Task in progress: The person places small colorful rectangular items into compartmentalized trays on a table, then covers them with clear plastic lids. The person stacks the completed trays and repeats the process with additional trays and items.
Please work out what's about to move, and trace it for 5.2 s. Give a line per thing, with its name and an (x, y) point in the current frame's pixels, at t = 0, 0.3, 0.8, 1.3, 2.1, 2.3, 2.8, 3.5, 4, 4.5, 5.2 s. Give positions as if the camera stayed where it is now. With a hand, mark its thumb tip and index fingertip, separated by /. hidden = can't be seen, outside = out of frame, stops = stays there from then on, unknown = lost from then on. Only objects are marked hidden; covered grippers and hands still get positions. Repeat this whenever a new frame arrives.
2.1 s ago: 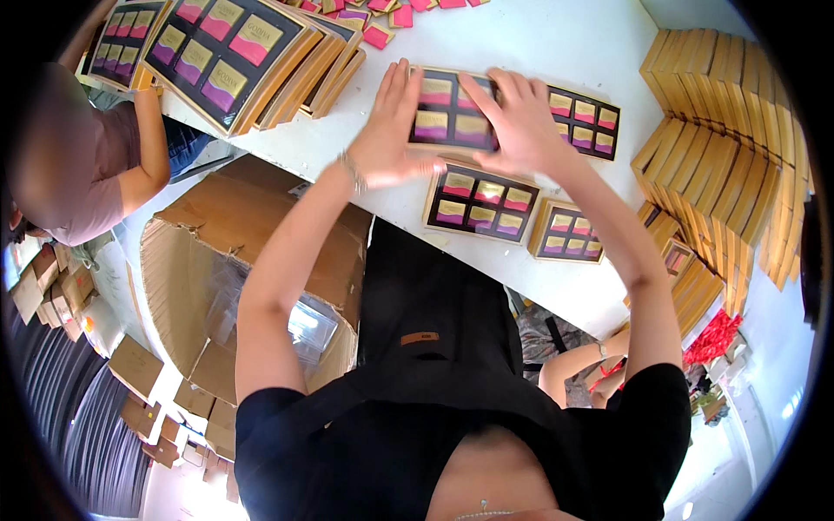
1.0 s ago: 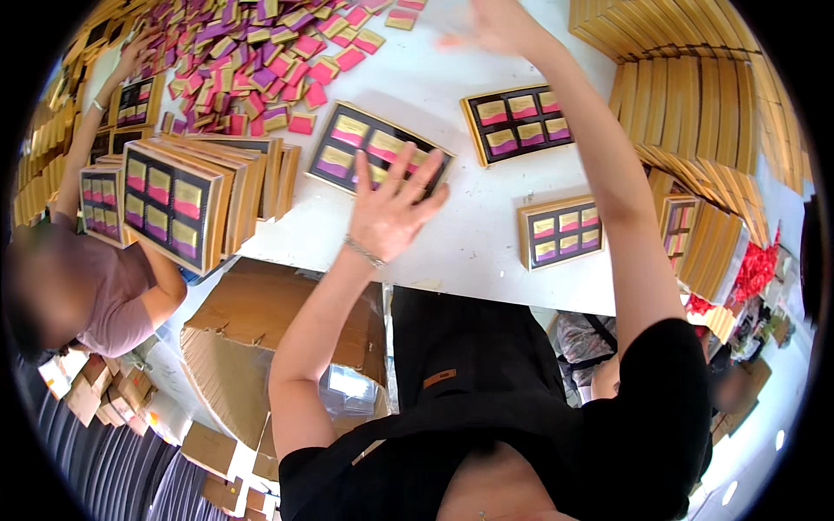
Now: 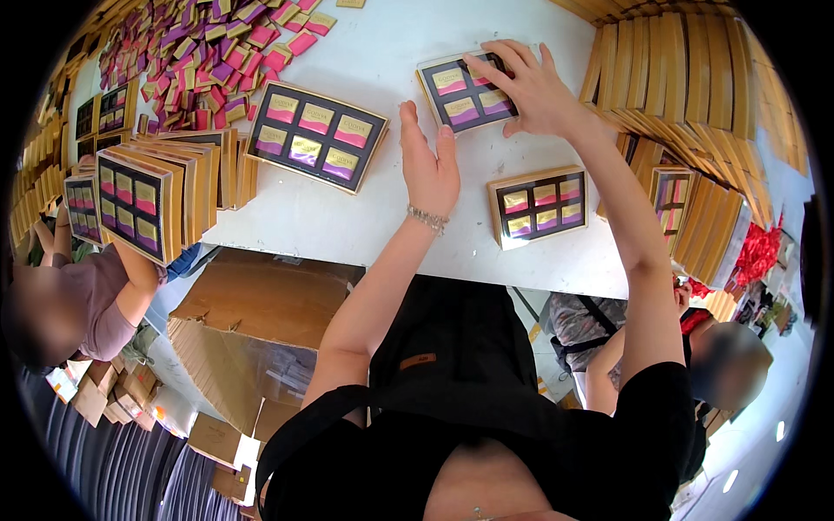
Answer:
gold tray filled with pink and purple pieces: (472, 91) (466, 87) (530, 187) (519, 207) (307, 145) (442, 166) (727, 269) (732, 256) stops
clear plastic lid: (472, 91) (467, 87) (534, 190) (523, 211) (308, 150) (454, 176) (732, 278) (735, 259) stops
stack of filled gold trays: (156, 198) (156, 198) (156, 198) (156, 198) (156, 198) (156, 198) (156, 198) (156, 198) (156, 198) (169, 182) (631, 33)
left hand: (444, 130)/(404, 102) (448, 123)/(421, 95) (496, 224)/(455, 174) (499, 201)/(461, 190) (290, 152)/(309, 125) (414, 167)/(431, 142) (708, 211)/(692, 192) (716, 227)/(689, 169) (427, 219)/(430, 205) (162, 222)/(193, 161) (549, 3)/(569, 23)
right hand: (511, 124)/(466, 60) (507, 116)/(455, 63) (543, 211)/(529, 151) (534, 217)/(550, 207) (326, 152)/(344, 102) (445, 197)/(469, 138) (712, 266)/(717, 250) (715, 244)/(705, 223) (762, 271)/(764, 237) (146, 153)/(167, 153) (639, 112)/(617, 95)

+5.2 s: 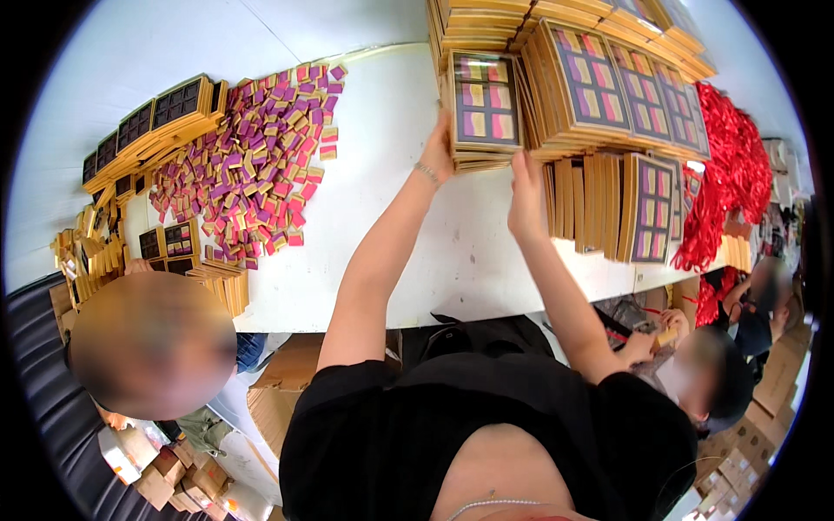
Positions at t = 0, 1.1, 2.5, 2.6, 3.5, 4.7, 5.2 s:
stack of filled gold trays: (219, 287) (195, 298) (415, 98) (421, 92) (518, 74) (641, 103) (549, 64)
lidded gold tray filled with pink and purple pieces: hidden hidden (412, 161) (412, 161) (412, 161) (585, 152) (650, 78)
left hand: (442, 109)/(467, 110) (199, 314)/(206, 287) (415, 120)/(400, 86) (420, 118)/(400, 74) (452, 45)/(484, 57) (546, 160)/(517, 90) (543, 121)/(508, 41)
right hand: (523, 155)/(515, 146) (193, 260)/(213, 271) (424, 122)/(448, 103) (428, 132)/(464, 97) (490, 137)/(508, 105) (565, 217)/(593, 150) (667, 100)/(651, 99)

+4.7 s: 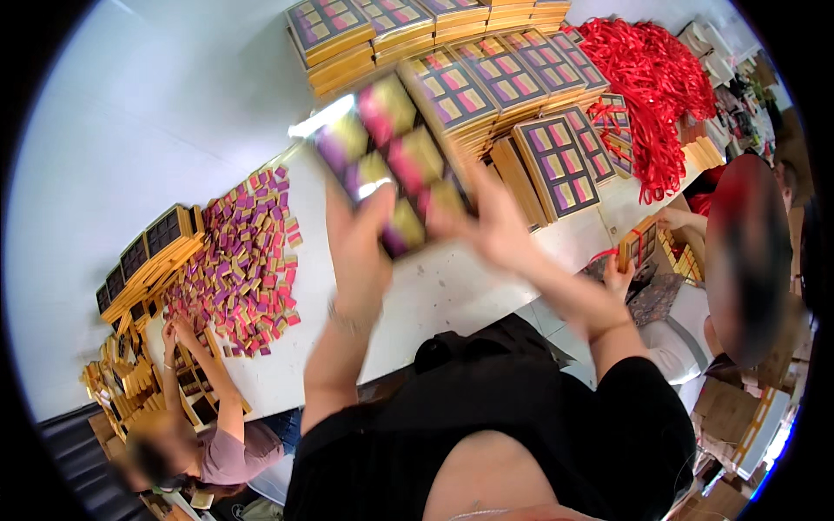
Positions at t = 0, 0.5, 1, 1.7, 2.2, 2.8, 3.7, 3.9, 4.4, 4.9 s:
stack of filled gold trays: (450, 89) (390, 102) (383, 103) (375, 110) (375, 110) hidden hidden hidden hidden hidden
lidded gold tray filled with pink and purple pieces: (388, 163) (472, 57) (523, 55) (492, 54) hidden hidden hidden hidden hidden hidden
empty brown tray with gold rim: hidden hidden hidden hidden hidden hidden (325, 297) (348, 327) (352, 343) (352, 343)
empty brown tray with gold rim: hidden hidden hidden hidden (163, 246) (170, 237) (343, 261) (400, 272) (415, 266) (382, 251)
left hand: (385, 182)/(355, 143) (408, 148)/(354, 103) (411, 147)/(360, 110) (341, 130)/(348, 122) (247, 244)/(262, 236) (164, 258)/(178, 251) (317, 289)/(300, 276) (350, 309)/(329, 294) (385, 280)/(376, 275) (409, 322)/(383, 311)
right hand: (425, 213)/(443, 148) (506, 62)/(498, 70) (539, 64)/(546, 78) (494, 88)/(482, 56) (513, 133)/(509, 90) (169, 220)/(181, 223) (387, 252)/(378, 260) (425, 264)/(418, 266) (431, 239)/(428, 234) (449, 278)/(451, 252)

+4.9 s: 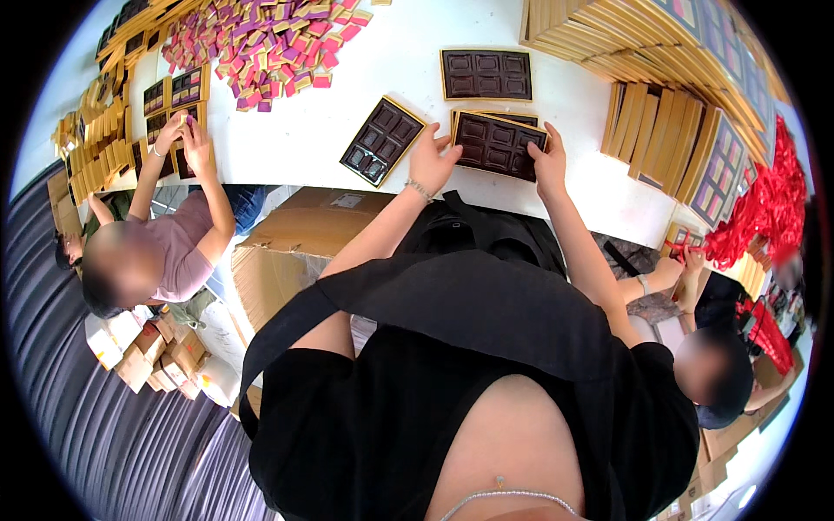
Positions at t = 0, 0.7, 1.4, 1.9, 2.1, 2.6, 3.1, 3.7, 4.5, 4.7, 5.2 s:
empty brown tray with gold rim: (383, 141) (404, 78) (406, 71) (402, 97) (398, 89) stops
empty brown tray with gold rim: (486, 74) (486, 74) (486, 74) (494, 92) (488, 80) stops
empty brown tray with gold rim: (498, 146) (494, 123) (396, 127) (414, 153) (423, 154) stops
empty brown tray with gold rim: (506, 122) (499, 126) (491, 129) (500, 152) (509, 152) stops
empty brown tray with gold rim: hidden hidden hidden hidden outside outside (323, 139) (326, 163) (345, 153) stops
empty brown tray with gold rim: hidden hidden hidden hidden outside outside (384, 82) (335, 101) stops
left hand: (460, 156)/(437, 126) (429, 101)/(423, 62) (396, 129)/(394, 92) (424, 142)/(430, 112) (422, 142)/(422, 100) outside (304, 136)/(312, 121) (311, 158)/(293, 138) (356, 112)/(338, 83) (212, 17)/(198, 43) outside
right hand: (527, 145)/(545, 124) (497, 162)/(485, 113) (488, 125)/(498, 86) (487, 149)/(494, 117) (485, 133)/(494, 99) outside (393, 114)/(368, 55) (334, 193)/(317, 153) (494, 131)/(510, 96) (380, 30)/outside outside

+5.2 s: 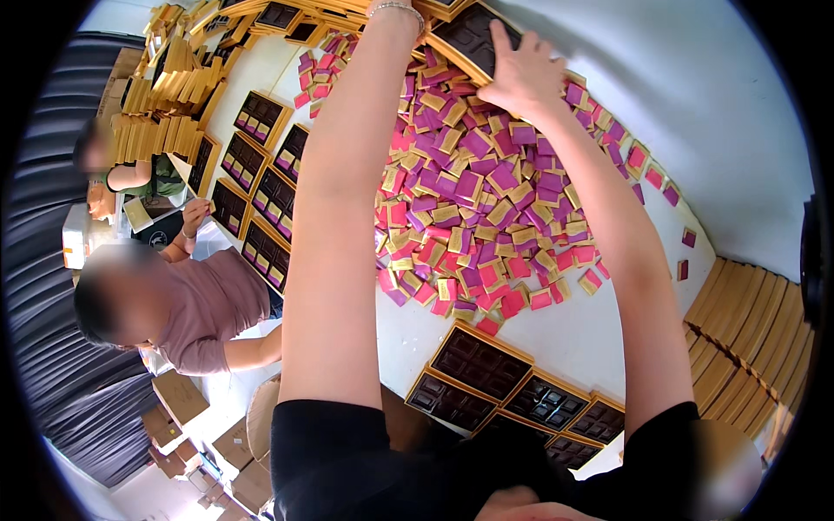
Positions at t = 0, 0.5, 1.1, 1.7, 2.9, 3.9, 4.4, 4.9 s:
small stack of empty brown trays: (480, 42) (631, 363) (602, 429) (608, 433) stops
small stack of empty brown trays: (410, 16) (431, 53) (528, 414) (526, 472) (568, 458) stops
empty brown tray with gold rim: hidden hidden hidden hidden (506, 43) (437, 396) (448, 412) (448, 412)
empty brown tray with gold rim: hidden hidden hidden hidden (606, 124) (468, 369) (480, 374) (480, 374)
left hand: outside (426, 41)/(434, 31) (520, 403)/(513, 376) (485, 449)/(504, 437) (471, 80)/(473, 82) (435, 402)/(421, 387) (425, 329)/(411, 297) (535, 298)/(539, 276)
right hand: (494, 89)/(499, 26) (600, 401)/(656, 357) (580, 441)/(607, 414) (544, 465)/(559, 445) (620, 248)/(654, 220) (466, 394)/(480, 354) (562, 314)/(565, 300) (561, 279)/(563, 268)

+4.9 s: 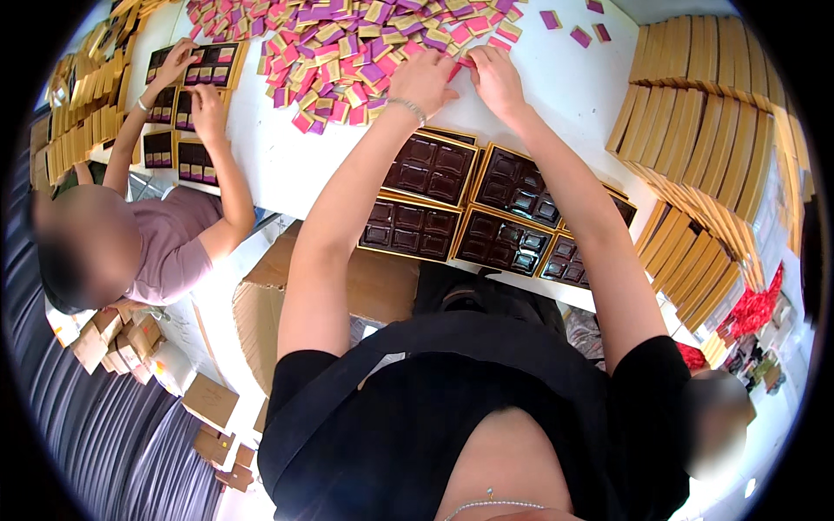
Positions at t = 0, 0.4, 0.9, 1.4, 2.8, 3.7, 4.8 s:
small pink and gold piece: (451, 70) (496, 146) (490, 151) (483, 156) hidden hidden (498, 171)
small pink and gold piece: (469, 61) (556, 180) (527, 178) (526, 173) (533, 174) stops
left hand: (451, 85)/(444, 63) (503, 139)/(507, 138) (496, 193)/(514, 164) (496, 157)/(491, 147) (526, 222)/(510, 165) (504, 222)/(501, 164) (379, 103)/(370, 102)
right hand: (473, 68)/(470, 55) (556, 191)/(559, 176) (533, 198)/(529, 180) (534, 199)/(527, 177) (505, 47)/(506, 30) (532, 229)/(545, 182) (528, 87)/(529, 74)

